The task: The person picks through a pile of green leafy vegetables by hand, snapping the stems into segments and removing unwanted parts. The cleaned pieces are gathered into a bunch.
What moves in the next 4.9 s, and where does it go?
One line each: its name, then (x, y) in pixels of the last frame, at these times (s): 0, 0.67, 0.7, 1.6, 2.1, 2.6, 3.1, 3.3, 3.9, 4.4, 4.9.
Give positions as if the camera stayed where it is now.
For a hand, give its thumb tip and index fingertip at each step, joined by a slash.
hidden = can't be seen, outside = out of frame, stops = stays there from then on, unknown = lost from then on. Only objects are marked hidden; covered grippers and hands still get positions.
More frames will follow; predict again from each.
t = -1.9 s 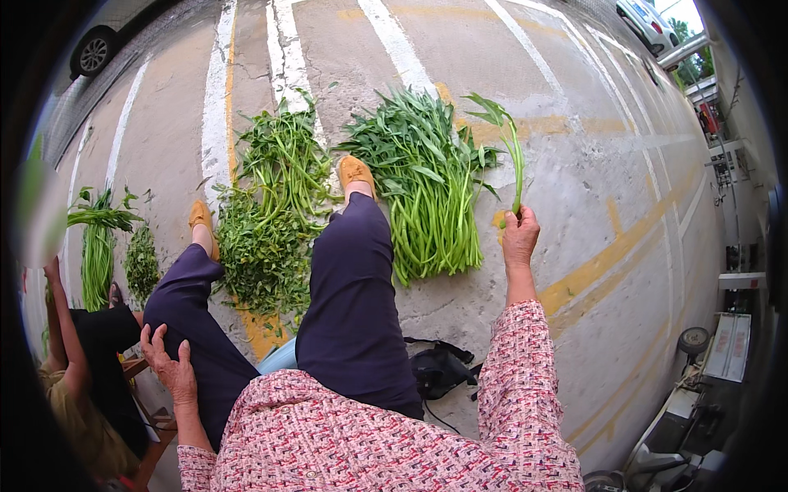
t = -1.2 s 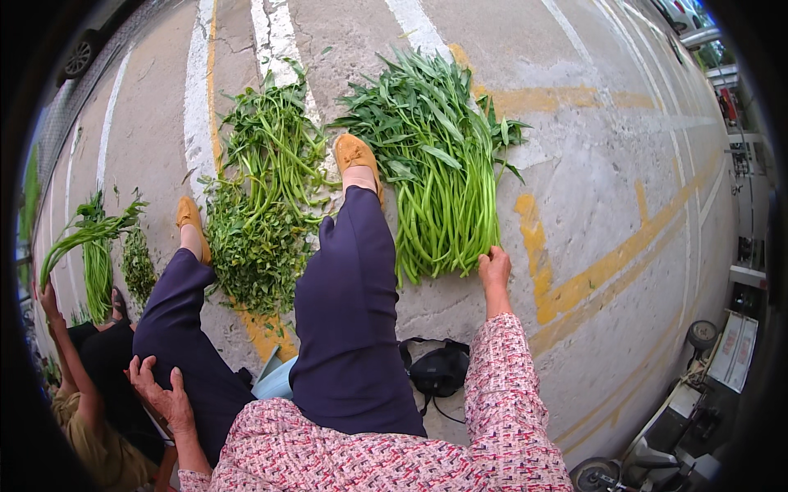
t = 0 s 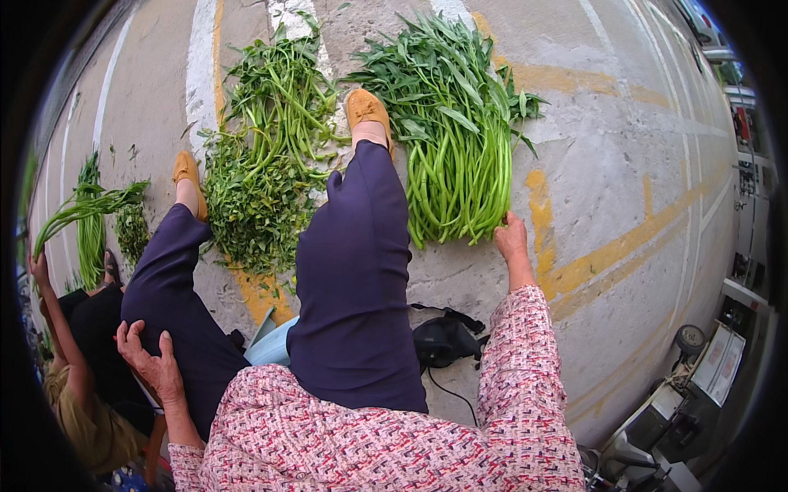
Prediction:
pale green water spinach stalk: hidden hidden hidden hidden hidden hidden hidden (196, 81) (187, 80) (129, 102) hidden
left hand: (158, 337)/(139, 324) (165, 340)/(144, 327) (166, 341)/(145, 328) (173, 339)/(150, 327) (145, 261)/(126, 241) (161, 195)/(161, 180) (158, 182)/(163, 166) (153, 186)/(160, 170) (152, 188)/(160, 175) (164, 183)/(172, 171) (163, 191)/(172, 178)
right hand: (501, 228)/(501, 213) (500, 225)/(505, 225) (500, 225)/(506, 224) (497, 212)/(512, 204) (403, 126)/(410, 115) (354, 152)/(360, 148) (349, 139)/(345, 134) (338, 141)/(334, 135) (309, 109)/(308, 107) (250, 155)/(252, 147) (418, 129)/(415, 123)

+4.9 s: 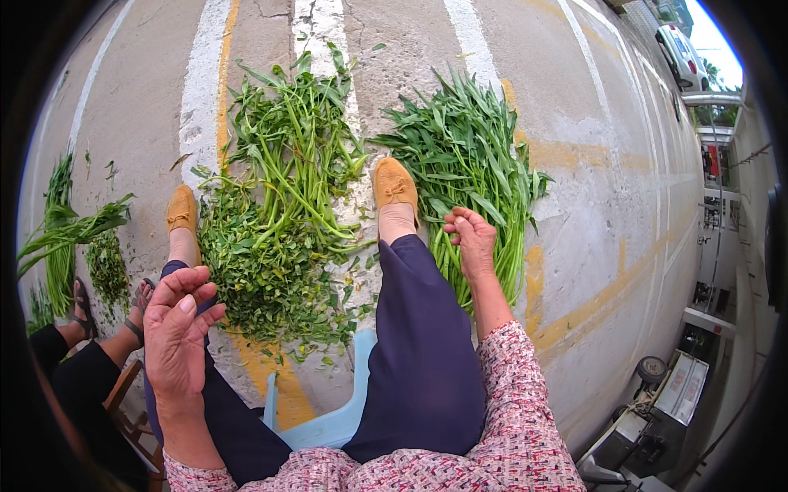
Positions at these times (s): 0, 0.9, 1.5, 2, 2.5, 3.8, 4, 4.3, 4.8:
small bunch of water spinach stalks: hidden hidden (448, 232) (448, 232) (437, 232) (537, 207) (309, 232) (250, 265) (189, 248)
left hand: (186, 298)/(192, 272) (231, 300)/(231, 277) (243, 306)/(242, 284) (244, 313)/(246, 290) (248, 315)/(248, 291) (239, 320)/(254, 298) (188, 322)/(248, 297) (207, 324)/(244, 291) (256, 345)/(248, 293)
right hand: (455, 219)/(450, 210) (423, 261)/(435, 256) (445, 268)/(457, 256) (457, 276)/(475, 261) (430, 270)/(442, 263) (577, 207)/(520, 141) (328, 242)/(285, 199) (236, 251)/(230, 225) (217, 315)/(208, 275)

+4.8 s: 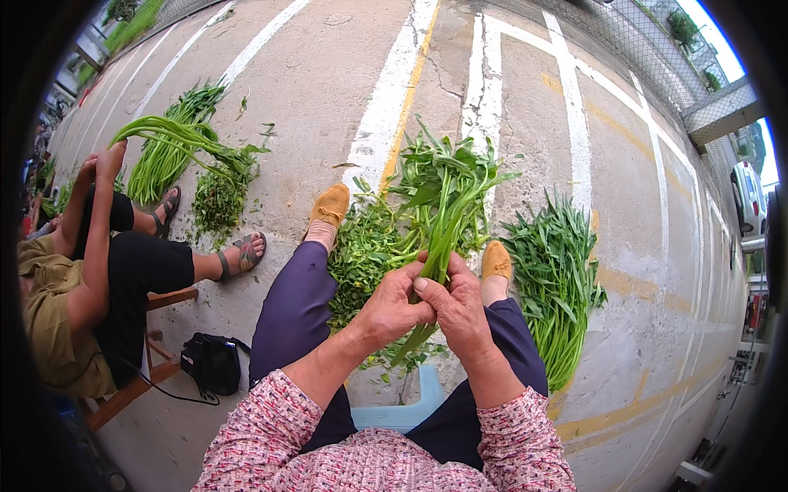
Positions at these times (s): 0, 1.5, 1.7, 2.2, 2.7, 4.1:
small bunch of water spinach stalks: (443, 234) (429, 247) (441, 258) (378, 247) (352, 234) (336, 233)
left hand: (439, 309)/(451, 277) (387, 325)/(403, 315) (400, 335)/(415, 323) (387, 269)/(399, 254) (382, 259)/(372, 244) (376, 253)/(361, 238)
right hand: (420, 281)/(421, 256) (434, 282)/(446, 234) (432, 284)/(436, 250) (467, 268)/(460, 265) (422, 296)/(415, 292) (423, 292)/(410, 291)

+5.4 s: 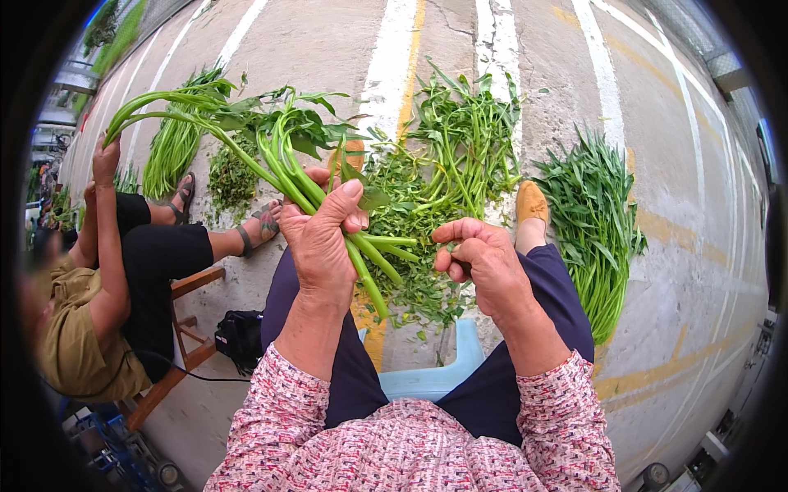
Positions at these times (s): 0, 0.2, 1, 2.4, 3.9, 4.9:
small bunch of water spinach stalks: (304, 191) (312, 193) (315, 194) (352, 196) (355, 194) (363, 187)
left hand: (352, 185)/(325, 175) (356, 188)/(332, 176) (373, 199)/(345, 184) (401, 210)/(379, 192) (406, 211)/(384, 195) (424, 231)/(398, 206)
right hand: (458, 247)/(437, 239) (458, 225)/(441, 217) (452, 231)/(436, 228) (415, 242)/(412, 241) (434, 235)/(418, 225) (448, 232)/(445, 243)

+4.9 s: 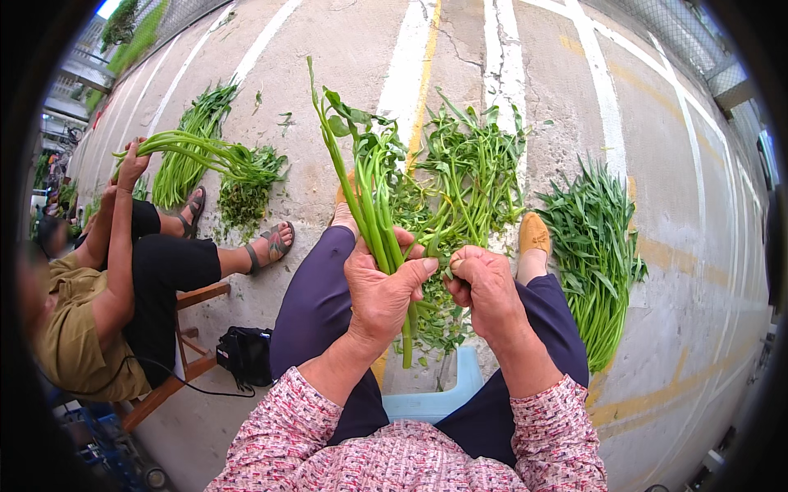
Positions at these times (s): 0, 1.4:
left hand: (431, 263)/(408, 238) (425, 247)/(406, 226)

